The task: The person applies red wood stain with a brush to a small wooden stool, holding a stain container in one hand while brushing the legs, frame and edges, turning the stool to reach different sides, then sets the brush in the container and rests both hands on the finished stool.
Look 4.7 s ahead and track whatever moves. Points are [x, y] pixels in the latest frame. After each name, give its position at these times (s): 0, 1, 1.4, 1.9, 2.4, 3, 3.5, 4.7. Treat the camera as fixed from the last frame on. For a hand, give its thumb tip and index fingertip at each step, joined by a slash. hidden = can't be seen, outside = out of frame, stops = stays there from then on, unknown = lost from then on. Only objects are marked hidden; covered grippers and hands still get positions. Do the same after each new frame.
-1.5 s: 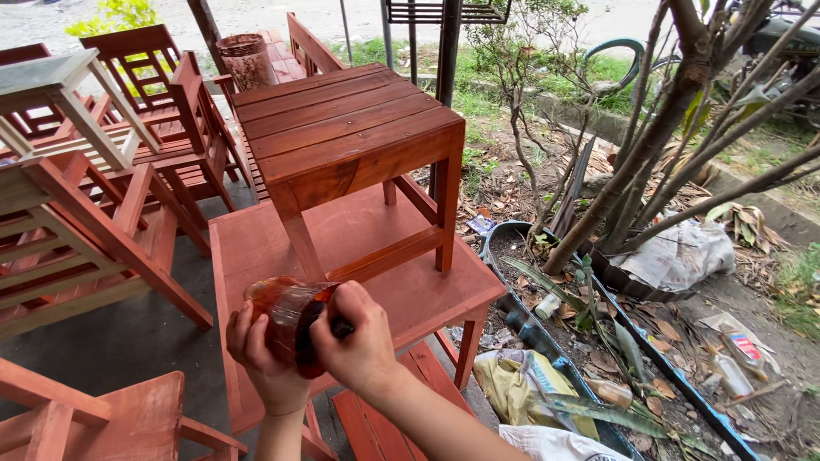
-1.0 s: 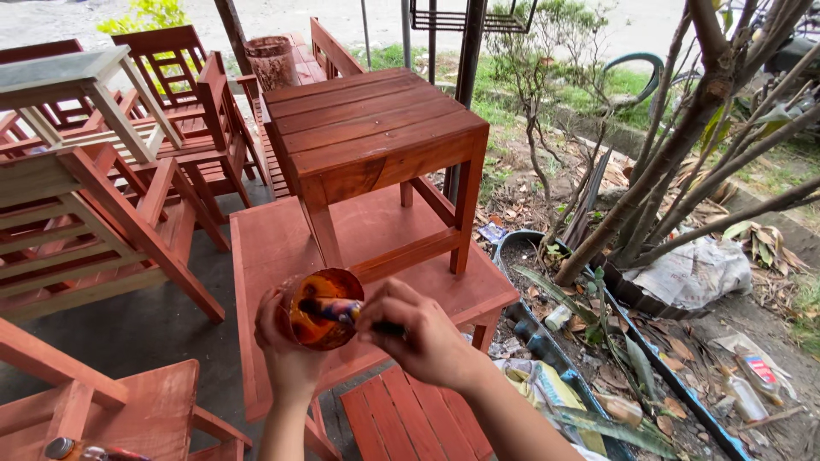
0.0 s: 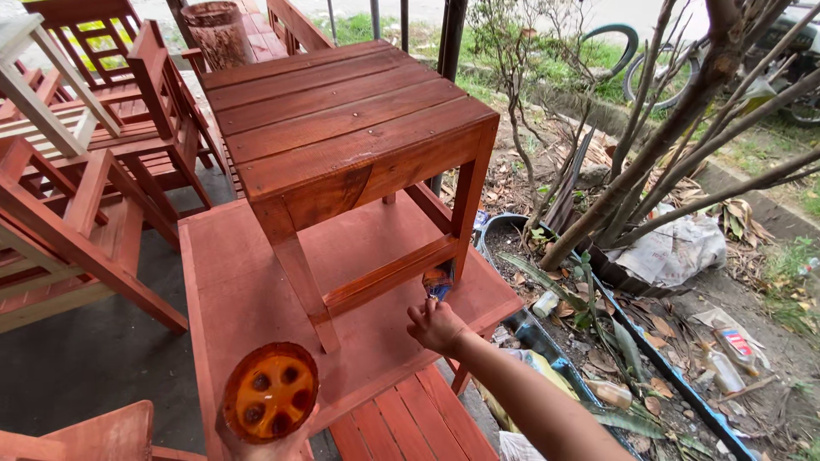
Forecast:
cut plastic stain container: [272, 393] [258, 421] [268, 410] [246, 425] [235, 422] [243, 394] [264, 372] [256, 375]
paintbrush with yellow and black handle: [436, 289] [439, 294] [451, 297] [369, 344] [451, 296] [421, 302] [392, 295] [480, 268]
left hand: [286, 387]/[258, 367] [284, 405]/[271, 383] [282, 407]/[272, 384] [270, 423]/[260, 395] [251, 432]/[232, 402] [284, 411]/[243, 376] [302, 385]/[263, 350] [305, 387]/[259, 356]
right hand: [423, 331]/[420, 327] [433, 315]/[428, 312] [468, 302]/[474, 299] [392, 359]/[396, 347] [475, 307]/[471, 302] [437, 310]/[442, 310] [412, 315]/[411, 310] [478, 282]/[481, 281]

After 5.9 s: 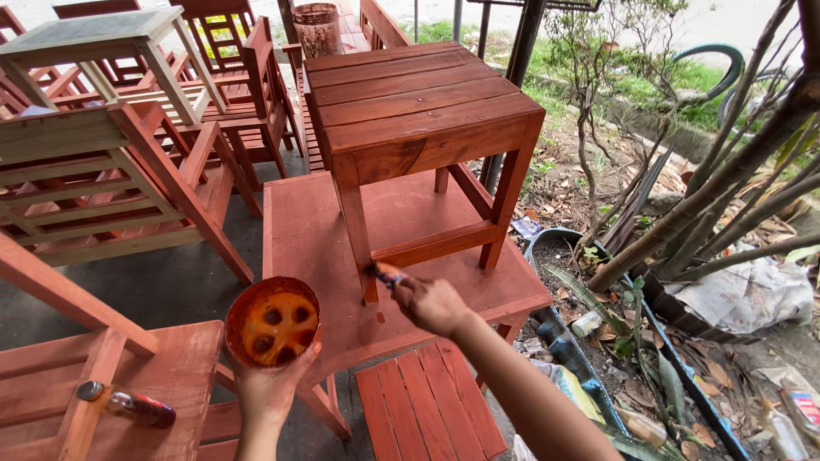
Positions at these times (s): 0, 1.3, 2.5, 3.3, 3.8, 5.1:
cut plastic stain container: [273, 323] [241, 307] [249, 301] [241, 313] [242, 313] [239, 279]
paintbrush with yellow and black handle: [391, 277] [367, 230] [364, 273] [369, 309] [374, 301] [346, 221]
left hand: [313, 349]/[265, 315] [287, 329]/[241, 293] [292, 325]/[238, 290] [284, 336]/[243, 304] [282, 334]/[239, 304] [287, 305]/[232, 268]
right hand: [398, 297]/[396, 291] [382, 264]/[385, 258] [375, 320]/[368, 307] [386, 334]/[377, 329] [391, 321]/[384, 317] [366, 241]/[360, 239]

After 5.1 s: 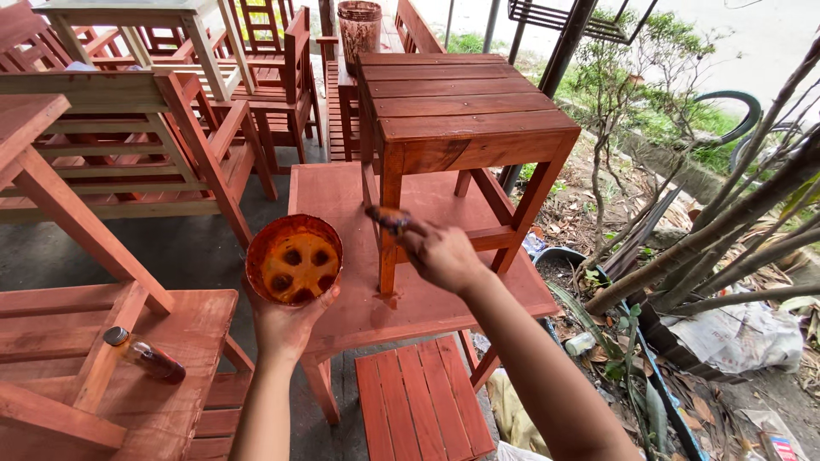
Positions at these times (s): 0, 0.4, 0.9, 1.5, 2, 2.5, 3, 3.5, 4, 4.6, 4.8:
cut plastic stain container: [295, 261] [292, 264] [270, 268] [286, 274] [305, 276] [326, 260] [318, 254] [320, 248] [334, 245] [343, 236] [353, 232]
paintbrush with yellow and black handle: [391, 220] [390, 268] [403, 234] [404, 264] [431, 233] [517, 226] [423, 209] [419, 217] [419, 230] [514, 198] [470, 195]
left hand: [334, 290]/[288, 250] [332, 294]/[286, 255] [313, 296]/[271, 262] [329, 304]/[288, 266] [343, 305]/[299, 265] [366, 286]/[321, 248] [362, 277]/[319, 242] [367, 273]/[325, 239] [379, 267]/[342, 236] [387, 262]/[342, 224] [396, 264]/[351, 222]
right hand: [407, 241]/[401, 239] [407, 302]/[398, 298] [422, 276]/[415, 269] [421, 298]/[412, 292] [456, 228]/[458, 231] [523, 221]/[528, 222] [447, 197]/[444, 201] [445, 210]/[446, 215] [442, 222]/[441, 225] [536, 213]/[525, 209] [501, 202]/[496, 200]

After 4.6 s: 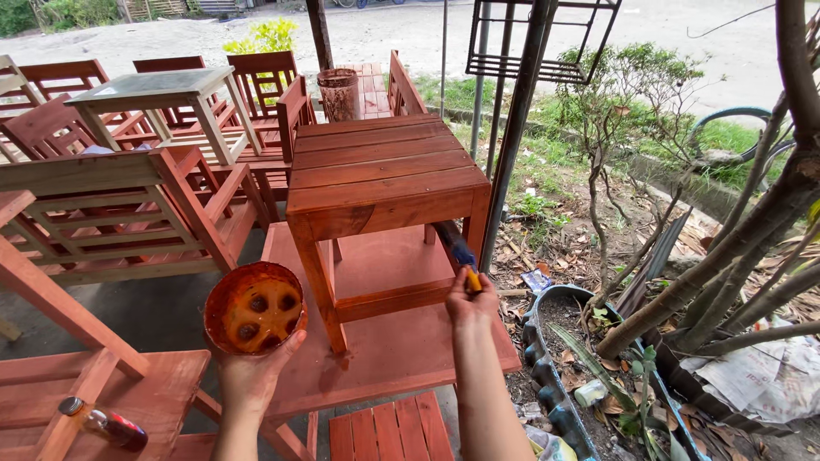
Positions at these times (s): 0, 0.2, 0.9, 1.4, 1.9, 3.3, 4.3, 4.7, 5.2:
cut plastic stain container: [255, 311] [262, 307] [266, 309] [276, 319] [249, 307] [233, 313] [289, 345] [277, 343] [277, 343]
paintbrush with yellow and black handle: [461, 254] [410, 254] [477, 247] [457, 299] [348, 275] [513, 238] [390, 312] [387, 259] [362, 278]
left hand: [299, 334]/[257, 298] [306, 335]/[264, 296] [308, 335]/[271, 297] [315, 344]/[280, 307] [296, 331]/[267, 294] [276, 332]/[218, 309] [319, 359]/[259, 346] [277, 340]/[227, 326] [325, 344]/[300, 328]
right hand: [484, 268]/[473, 263] [442, 260]/[437, 258] [501, 261]/[506, 260] [446, 335]/[446, 330] [363, 293]/[369, 286] [524, 258]/[529, 260] [405, 325]/[408, 323] [407, 283]/[412, 283] [380, 307]/[386, 304]

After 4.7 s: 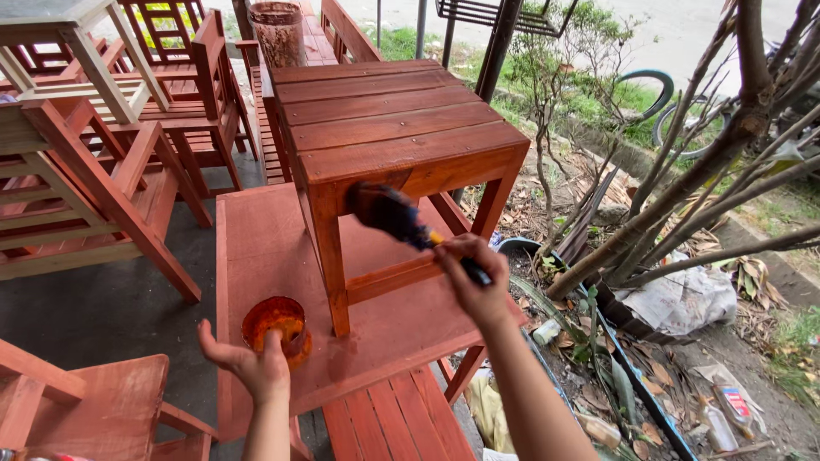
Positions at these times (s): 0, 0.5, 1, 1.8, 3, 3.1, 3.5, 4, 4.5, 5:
red-stained small wooden stool: [397, 170] [397, 170] [397, 170] [397, 170] [376, 93] [373, 85] [377, 71] [389, 58] [382, 50] [361, 49]
paintbrush with yellow and black handle: [413, 228] [391, 251] [537, 208] [511, 218] [539, 220] [530, 217] [449, 249] [408, 189] [414, 185] [311, 217]
left hand: [271, 329]/[205, 321] [328, 326]/[298, 312] [381, 313]/[372, 310] [377, 300]/[374, 291] [343, 187]/[346, 188] [342, 175]/[344, 176] [341, 153]/[340, 155] [343, 148]/[342, 148] [347, 149]/[346, 149] [353, 146]/[351, 147]
right hand: [438, 252]/[444, 252] [413, 281]/[422, 277] [551, 226]/[558, 227] [531, 240]/[538, 239] [579, 232]/[574, 230] [567, 233]/[563, 230] [466, 254]/[465, 255] [404, 196]/[412, 200] [417, 194]/[423, 202] [344, 232]/[350, 233]

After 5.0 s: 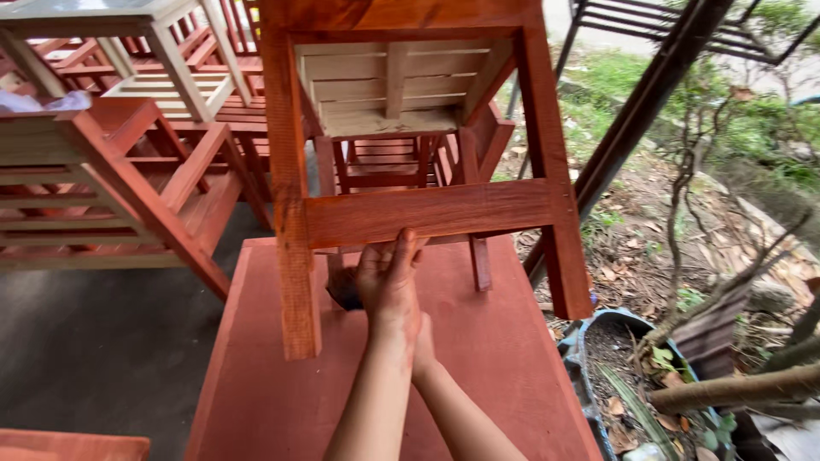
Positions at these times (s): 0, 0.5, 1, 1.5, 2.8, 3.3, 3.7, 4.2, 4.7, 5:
red-stained small wooden stool: [413, 141] [394, 145] [413, 149] [453, 139] [457, 172] [482, 182] [524, 167] [526, 182] [548, 201] [545, 216]
paintbrush with yellow and black handle: [347, 291] [345, 275] [340, 277] [523, 366] [649, 404] [589, 295] [547, 290] [562, 302] [547, 314] [648, 329]
left hand: [404, 235]/[402, 233] [410, 238]/[408, 241] [410, 242]/[408, 245] [404, 243]/[398, 243] [407, 260]/[405, 275] [386, 283]/[386, 285] [371, 291]/[374, 287] [370, 298]/[373, 299] [374, 307]/[378, 308] [381, 305]/[385, 305]
right hand: [385, 317]/[394, 319] [374, 303]/[382, 304] [366, 312]/[375, 312] [542, 383]/[554, 393] [709, 438]/[709, 439] [655, 288]/[634, 287] [598, 265]/[586, 270] [610, 272]/[592, 281] [586, 286]/[573, 295] [724, 301]/[705, 305]

